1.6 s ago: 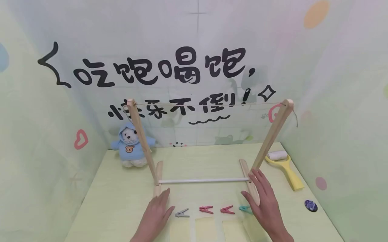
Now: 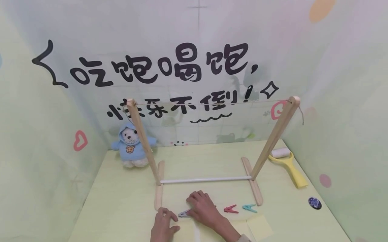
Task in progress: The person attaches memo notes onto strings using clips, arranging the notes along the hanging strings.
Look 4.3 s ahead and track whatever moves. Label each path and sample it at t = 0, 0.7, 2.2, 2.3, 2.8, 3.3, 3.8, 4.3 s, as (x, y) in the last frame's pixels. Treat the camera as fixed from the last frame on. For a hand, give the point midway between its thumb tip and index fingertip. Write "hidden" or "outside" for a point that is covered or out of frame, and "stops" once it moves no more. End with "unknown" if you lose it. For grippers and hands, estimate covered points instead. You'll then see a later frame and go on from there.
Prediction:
gray clothespin: (184, 214) (186, 214) (203, 113) (205, 103) (193, 94) (184, 97) (180, 100) (176, 105)
yellow memo note: (183, 231) (184, 231) (189, 141) (188, 133) (183, 119) (180, 118) stops
left hand: (179, 227) (179, 227) (182, 133) (181, 127) (176, 112) (172, 109) (170, 109) (170, 112)
right hand: (188, 209) (190, 215) (206, 114) (208, 102) (194, 92) (184, 95) (179, 97) (178, 99)

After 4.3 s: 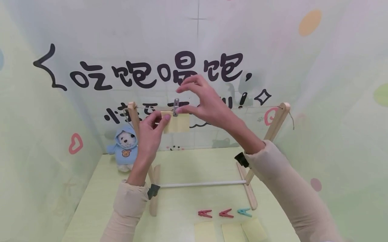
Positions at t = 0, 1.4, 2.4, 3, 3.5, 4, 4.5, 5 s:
red clothespin: (205, 214) (205, 214) (206, 212) (206, 212) (208, 210) (212, 203) (220, 163) (221, 118)
yellow memo note: (205, 233) (205, 233) (207, 231) (204, 227) (203, 225) (204, 223) (205, 169) (208, 133)
left hand: (169, 115) (196, 204) (199, 231) (197, 231) (195, 228) (197, 224) (195, 165) (199, 132)
right hand: (178, 102) (245, 203) (212, 212) (213, 215) (210, 211) (214, 200) (224, 162) (225, 116)

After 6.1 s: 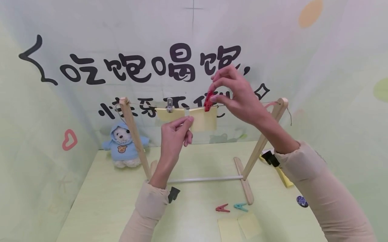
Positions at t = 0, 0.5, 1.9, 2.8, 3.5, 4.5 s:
red clothespin: (209, 101) (202, 104) (201, 107) stops
red clothespin: (222, 208) (222, 208) (222, 208) (222, 208) (223, 207) (229, 200)
yellow memo note: (230, 229) (230, 229) (230, 229) (230, 229) (229, 224) (225, 218)
left hand: (195, 118) (193, 118) (198, 143) (219, 221) (219, 227) (215, 218)
right hand: (210, 96) (204, 101) (267, 192) (251, 204) (228, 208) (230, 199)

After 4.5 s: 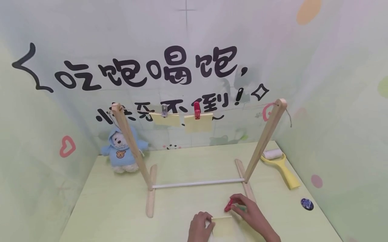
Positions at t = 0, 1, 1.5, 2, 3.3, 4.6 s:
red clothespin: (229, 206) (239, 124) (235, 101) (230, 102) (224, 108) (224, 108)
yellow memo note: (222, 227) (234, 143) (230, 128) (230, 123) (229, 122) (227, 118)
left hand: (216, 224) (224, 139) (221, 124) (220, 119) (219, 122) (238, 218)
right hand: (231, 204) (244, 123) (240, 96) (231, 99) (256, 142) (262, 201)

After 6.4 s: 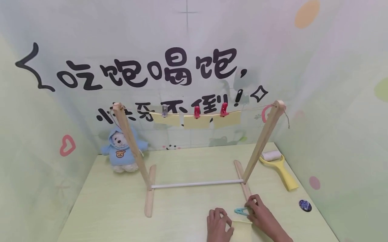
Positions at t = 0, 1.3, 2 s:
teal clothespin: (241, 212) (267, 119) hidden
yellow memo note: (242, 231) (249, 134) hidden
left hand: (235, 229) (241, 133) unknown
right hand: (247, 214) (271, 115) unknown

